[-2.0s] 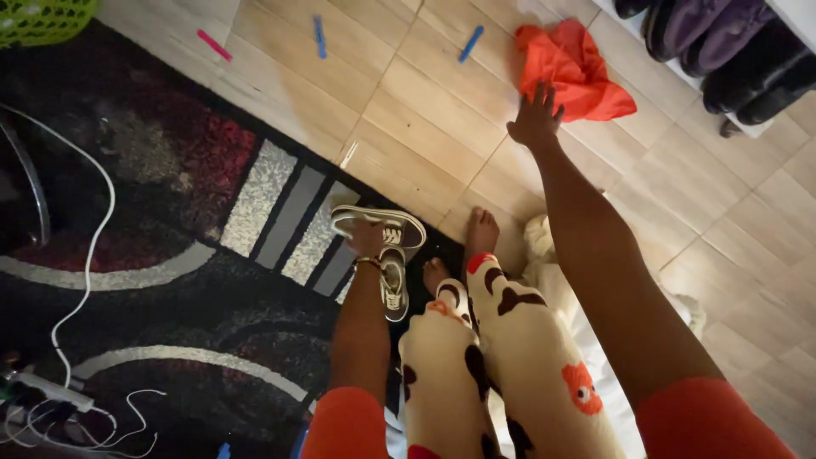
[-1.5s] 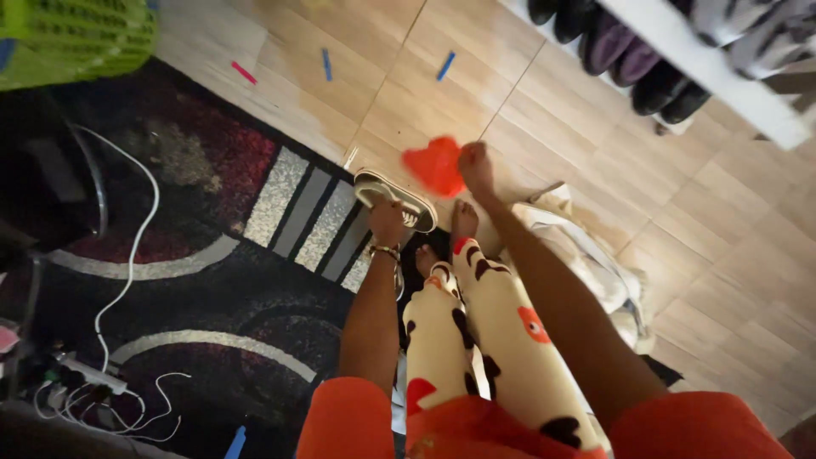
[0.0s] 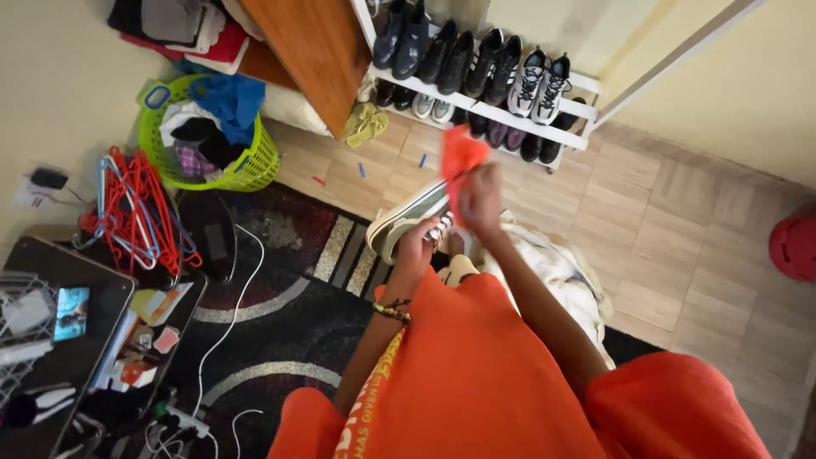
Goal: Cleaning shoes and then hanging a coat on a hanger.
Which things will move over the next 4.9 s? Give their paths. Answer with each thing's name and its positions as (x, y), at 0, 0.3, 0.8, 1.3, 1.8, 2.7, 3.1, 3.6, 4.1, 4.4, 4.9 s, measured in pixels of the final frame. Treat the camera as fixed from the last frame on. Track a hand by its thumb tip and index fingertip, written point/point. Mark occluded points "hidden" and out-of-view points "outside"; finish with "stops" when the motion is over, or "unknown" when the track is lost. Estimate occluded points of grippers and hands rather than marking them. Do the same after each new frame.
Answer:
green and black sneaker with white laces: (411, 219) (406, 217) (409, 200) (406, 215) (403, 227) (420, 197) (423, 198) (421, 170) (408, 179) (380, 180) (384, 173)
orange cleaning cloth: (462, 158) (440, 163) (408, 136) (409, 167) (402, 170) (445, 147) (454, 172) (465, 137) (453, 140) (441, 205) (447, 248)
left hand: (436, 232)/(440, 223) (421, 212)/(425, 209) (413, 194)/(422, 184) (439, 211)/(440, 211) (443, 228)/(443, 240) (434, 220)/(439, 216) (449, 212)/(450, 206) (408, 200)/(423, 182) (391, 202)/(406, 184) (362, 199)/(374, 178) (350, 219)/(386, 190)
right hand: (469, 187)/(468, 175) (444, 202)/(440, 189) (435, 186)/(415, 162) (443, 166)/(436, 161) (443, 168)/(425, 157) (470, 135)/(436, 141) (472, 167)/(446, 170) (462, 157)/(483, 133) (448, 161)/(472, 125) (436, 235)/(437, 207) (459, 198)/(411, 196)

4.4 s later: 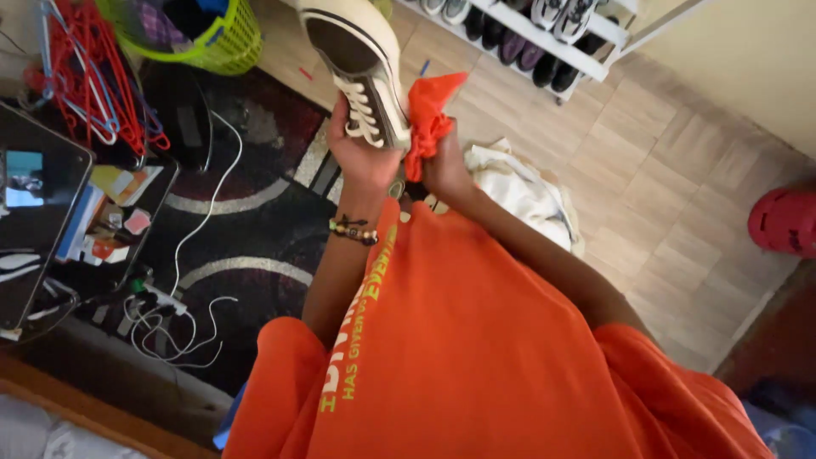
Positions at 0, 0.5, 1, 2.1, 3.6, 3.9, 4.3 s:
green and black sneaker with white laces: (363, 77) (364, 69) (373, 106) (377, 136) (487, 84) (555, 87) (627, 63)
orange cleaning cloth: (430, 117) (428, 164) (458, 93) (422, 167) (467, 188) (499, 171) (562, 147)
left hand: (340, 96)/(356, 72) (324, 118)/(367, 88) (430, 145)/(422, 128) (339, 137)/(354, 126) (436, 102)/(464, 85) (461, 88)/(485, 72) (530, 62)/(544, 62)
right hand: (421, 152)/(426, 121) (449, 111)/(397, 101) (458, 107)/(460, 95) (443, 188)/(436, 174) (477, 157)/(475, 152) (523, 148)/(522, 164) (586, 127)/(580, 134)

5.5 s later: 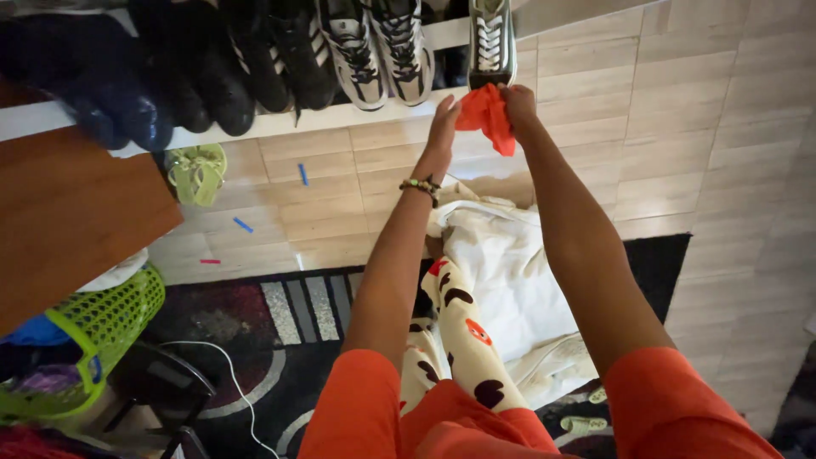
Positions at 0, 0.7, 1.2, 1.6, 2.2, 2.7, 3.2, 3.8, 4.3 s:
green and black sneaker with white laces: (492, 36) (495, 37) (465, 58) stops
green and black sneaker with white laces: hidden hidden (377, 310) (377, 310) (377, 310) (377, 310) (377, 312) (336, 335) (328, 363)
orange cleaning cloth: (488, 116) (495, 118) (485, 120) (430, 182) (378, 281) (383, 318) (369, 303) (324, 324) (291, 386)
left hand: (458, 102)/(455, 94) (489, 104)/(481, 90) (483, 115)/(488, 102) (419, 165)/(429, 169) (359, 271)/(346, 268) (375, 313)/(367, 314) (387, 305)/(383, 307) (349, 346)/(350, 351) (323, 366)/(328, 375)
right hand: (497, 83)/(496, 95) (502, 82)/(513, 87) (504, 90)/(509, 106) (426, 177)/(433, 177) (362, 269)/(362, 266) (353, 319)/(356, 309) (352, 325)/(349, 315) (331, 359)/(319, 352) (303, 411)/(294, 407)

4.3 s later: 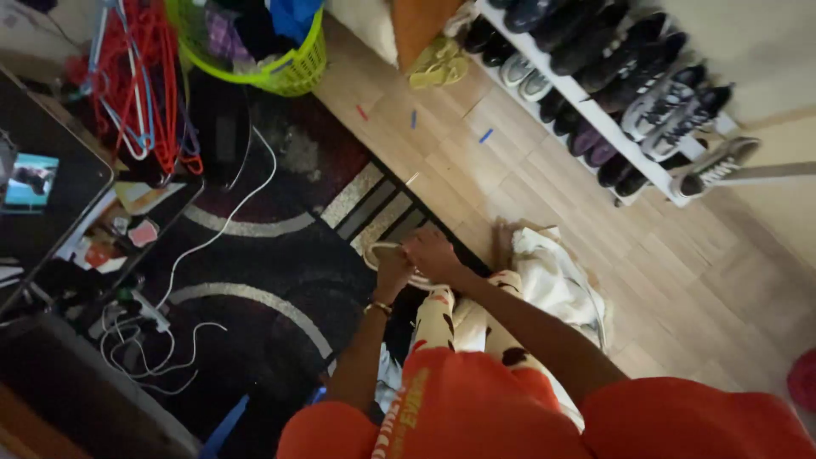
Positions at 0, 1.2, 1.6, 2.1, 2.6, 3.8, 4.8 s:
green and black sneaker with white laces: (400, 264) (477, 238) (498, 213) (519, 176) (526, 203) (567, 233) (491, 265)
orange cleaning cloth: (427, 238) (534, 183) (611, 154) (532, 273) (537, 243) (705, 281) (567, 344)
left hand: (408, 260)/(403, 269) (467, 278)/(467, 264) (492, 238)/(487, 239) (507, 262)/(512, 210) (477, 244)/(517, 207) (532, 266)/(550, 253) (531, 323)/(539, 297)
right hand: (412, 262)/(407, 254) (538, 195)/(554, 172) (600, 176)/(629, 145) (535, 286)/(537, 250) (554, 245)/(552, 219) (685, 300)/(758, 275) (570, 372)/(540, 354)

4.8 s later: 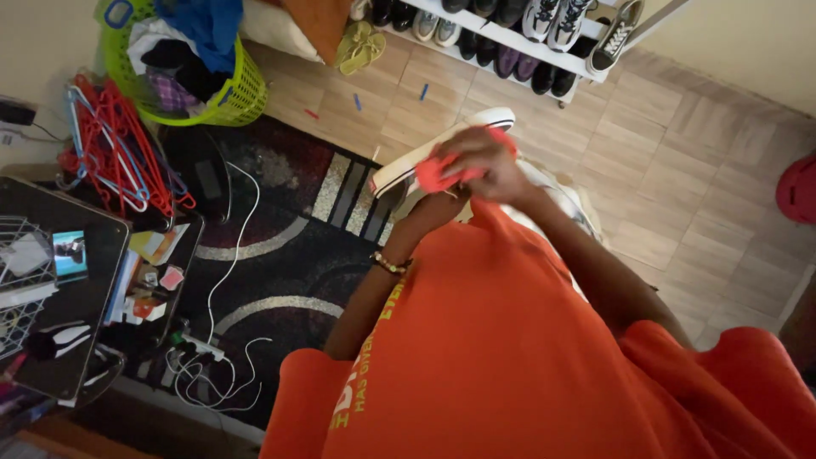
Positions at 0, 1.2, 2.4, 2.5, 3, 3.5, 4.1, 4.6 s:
green and black sneaker with white laces: (427, 159) (438, 162) (479, 92) (468, 82) (480, 62) (497, 69) (509, 95) (508, 116)
orange cleaning cloth: (459, 163) (484, 116) (457, 148) (456, 145) (531, 132) (544, 141) (538, 110) (598, 66)
left hand: (467, 187)/(465, 165) (491, 183)/(483, 150) (406, 127)/(457, 131) (397, 136)/(431, 162) (418, 82)/(473, 63) (436, 86)/(487, 74) (467, 116)/(478, 152) (448, 129)/(497, 123)
right hand: (470, 182)/(445, 176) (505, 112)/(489, 103) (446, 163)/(455, 152) (456, 164)/(458, 156) (546, 101)/(550, 90) (559, 112)/(573, 88) (653, 85)/(638, 65) (651, 29)/(634, 44)

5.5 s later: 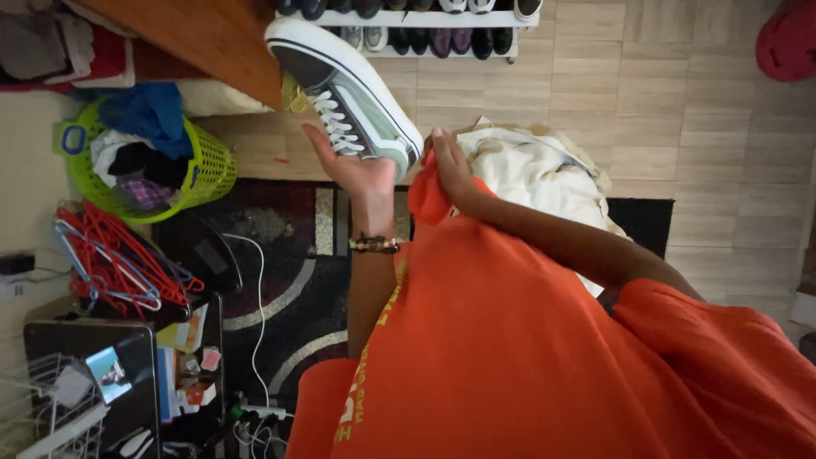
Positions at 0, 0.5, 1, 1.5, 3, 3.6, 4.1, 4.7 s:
green and black sneaker with white laces: (528, 5) (528, 5) (528, 5) (528, 5) (528, 5) outside stops
green and black sneaker with white laces: (347, 102) (376, 124) (410, 158) (438, 121) outside outside outside outside
orange cleaning cloth: (428, 191) (404, 204) (410, 200) stops
left hand: (304, 130)/(332, 92) (341, 141)/(367, 123) (421, 155)/(422, 171) (453, 117)/(434, 126) (504, 1)/(507, 1) outside outside outside
right hand: (440, 132)/(429, 152) (418, 144)/(412, 148) (460, 126)/(452, 125) (497, 113)/(491, 120) (532, 12)/(532, 1) outside outside (497, 13)/outside

